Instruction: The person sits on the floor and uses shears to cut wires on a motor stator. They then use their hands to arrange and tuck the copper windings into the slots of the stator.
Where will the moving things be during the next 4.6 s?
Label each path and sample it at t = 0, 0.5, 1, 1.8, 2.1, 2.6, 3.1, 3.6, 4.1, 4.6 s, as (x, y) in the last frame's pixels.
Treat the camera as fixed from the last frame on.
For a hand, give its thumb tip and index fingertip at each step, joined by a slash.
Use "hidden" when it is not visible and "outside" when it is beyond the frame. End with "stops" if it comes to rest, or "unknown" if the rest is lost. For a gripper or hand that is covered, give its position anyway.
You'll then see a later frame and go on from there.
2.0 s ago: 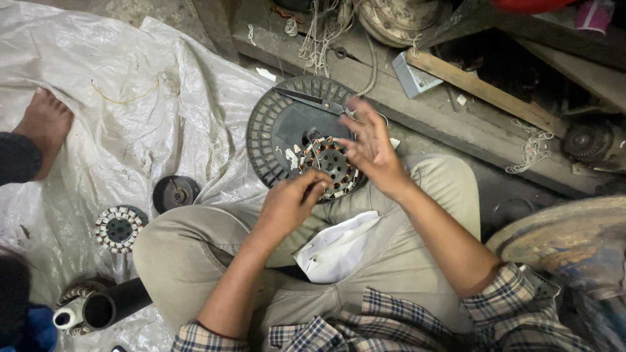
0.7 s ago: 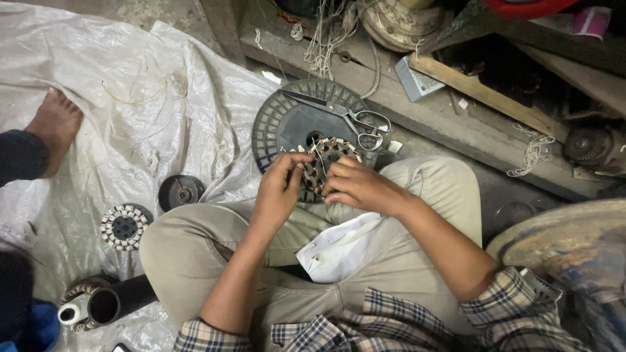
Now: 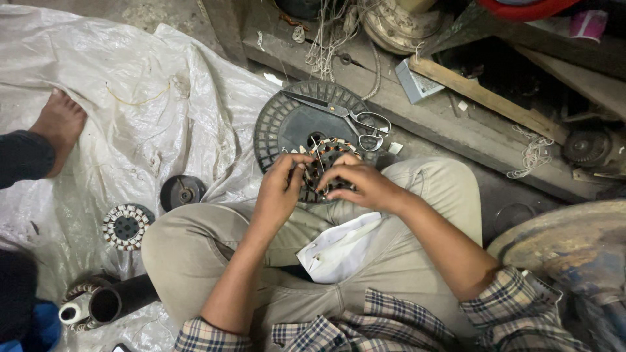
white binding string: (320, 161) (321, 165) (326, 182) (313, 156) (311, 149) (312, 152) (319, 175) (322, 178) (332, 184) (325, 183)
left hand: (302, 167)/(308, 160) (313, 180)/(314, 170) (327, 203)/(323, 178) (305, 158)/(309, 147) (305, 161)/(309, 154) (305, 163)/(309, 157) (304, 162)/(308, 157) (308, 167)/(313, 162) (322, 197)/(321, 170) (314, 172)/(315, 177)
right hand: (332, 200)/(327, 188) (331, 209)/(325, 184) (332, 188)/(338, 185) (327, 209)/(329, 195) (323, 210)/(329, 194) (326, 206)/(329, 191) (332, 186)/(333, 180) (334, 201)/(329, 182) (339, 169)/(339, 171) (342, 157)/(340, 160)

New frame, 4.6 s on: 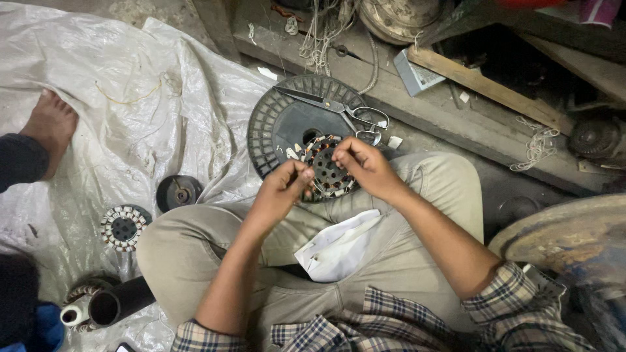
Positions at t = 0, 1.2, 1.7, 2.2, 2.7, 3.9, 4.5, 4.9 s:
white binding string: (322, 183) (304, 162) (305, 165) (326, 194) (333, 189) (335, 151) stops
left hand: (310, 172)/(312, 177) (286, 156)/(288, 150) (303, 167)/(297, 152) (315, 197)/(315, 169) (325, 206)/(321, 180) (319, 208)/(308, 175) stops
right hand: (338, 156)/(336, 159) (331, 201)/(328, 193) (329, 204)/(323, 191) (334, 215)/(324, 191) (345, 170)/(354, 181) (321, 207)/(314, 200) (329, 194)/(328, 188) (326, 200)/(324, 192)

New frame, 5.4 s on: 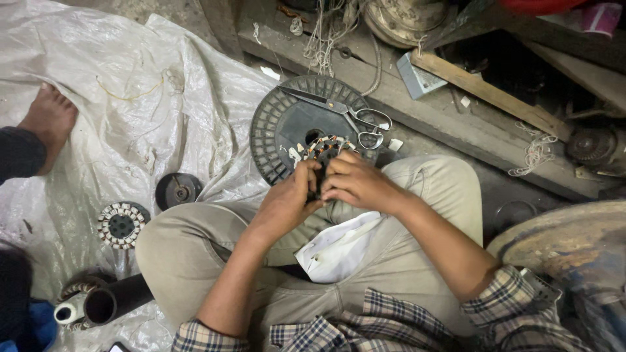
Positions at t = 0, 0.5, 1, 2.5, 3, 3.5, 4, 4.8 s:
white binding string: (338, 150) (336, 165) (337, 157) (347, 160) (352, 150) (353, 148) (358, 142) (330, 183)
left hand: (323, 206)/(314, 167) (331, 200)/(329, 191) (327, 200)/(326, 196) (323, 178)/(324, 167) (307, 185)/(325, 165) (304, 175)/(318, 158) (308, 174)/(317, 158) (309, 172)/(310, 161)
right hand: (325, 201)/(324, 192) (368, 160)/(362, 175) (336, 168)/(342, 176) (379, 128)/(369, 110) (334, 211)/(330, 195) (317, 203)/(317, 200) (330, 197)/(329, 188) (334, 203)/(328, 174)

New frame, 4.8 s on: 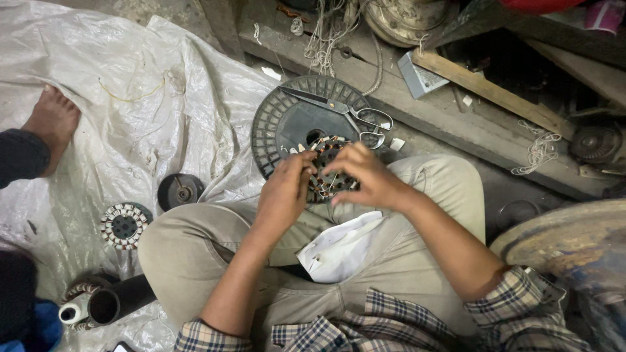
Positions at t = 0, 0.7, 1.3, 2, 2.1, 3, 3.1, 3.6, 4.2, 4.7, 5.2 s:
white binding string: (331, 184) (325, 183) (328, 166) (322, 159) (322, 159) (323, 160) (324, 162) (325, 173) (330, 167) stops
left hand: (310, 172)/(311, 161) (323, 184)/(320, 166) (268, 148)/(257, 122) (298, 161)/(302, 149) (299, 162)/(303, 150) (310, 171)/(312, 160) (314, 176)/(315, 167) (325, 182)/(324, 175) (287, 155)/(291, 146) (349, 195)/(342, 182) (261, 146)/(268, 161)
right hand: (335, 203)/(329, 175) (328, 193)/(329, 190) (345, 160)/(352, 129) (324, 206)/(315, 192) (328, 199)/(317, 181) (329, 183)/(333, 179) (336, 178)/(338, 172) (333, 178)/(328, 170) (337, 166)/(332, 152) (340, 157)/(334, 143) (349, 146)/(344, 134)

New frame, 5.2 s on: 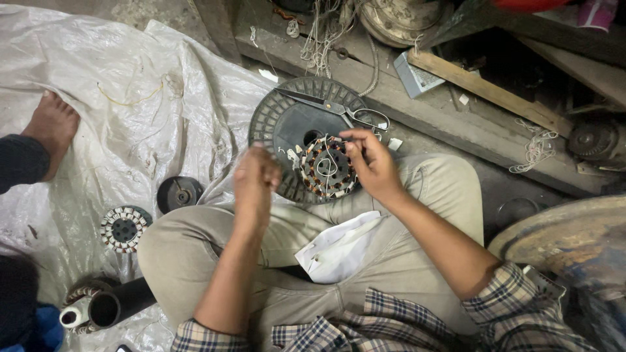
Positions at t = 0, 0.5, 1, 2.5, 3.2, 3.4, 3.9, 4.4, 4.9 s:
copper-wound motor stator: (329, 168) (328, 165) (328, 167) (329, 168) (331, 183) (333, 182) (335, 184) (338, 180) (339, 179)
white binding string: (328, 165) (323, 163) (322, 164) (322, 165) (328, 180) (328, 182) (330, 192) (332, 200) (333, 206)
left hand: (258, 146)/(265, 161) (293, 156)/(291, 148) (293, 158)/(294, 151) (295, 160)/(296, 153) (325, 217)/(318, 205) (328, 216)/(327, 210) (332, 223)/(326, 216) (324, 226)/(325, 231) (320, 213)/(321, 197)
right hand: (346, 146)/(342, 134) (332, 206)/(329, 195) (329, 191)/(326, 183) (326, 200)/(313, 193) (338, 179)/(335, 164) (341, 206)/(335, 197) (343, 211)/(343, 204) (340, 221)/(340, 211) (331, 219)/(341, 217)

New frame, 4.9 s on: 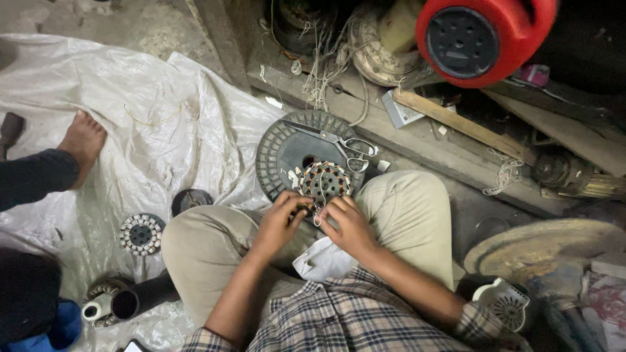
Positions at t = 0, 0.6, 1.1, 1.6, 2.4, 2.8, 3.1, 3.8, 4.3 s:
white binding string: (319, 208) (320, 207) (315, 199) (310, 200) (310, 201) (308, 193) (310, 180) (304, 180) (302, 184)
left hand: (308, 214)/(309, 200) (317, 218)/(315, 209) (304, 189)/(301, 188) (312, 209)/(302, 189) (298, 192)/(294, 189) (295, 160)/(291, 159) (302, 151)/(306, 135) (291, 195)/(291, 187) (293, 198)/(291, 189)
right hand: (318, 219)/(326, 217) (326, 217)/(331, 218) (328, 204)/(334, 199) (319, 216)/(320, 210) (324, 208)/(325, 201) (323, 210)/(322, 195) (319, 217)/(313, 207) (313, 224)/(297, 195) (319, 213)/(306, 203)

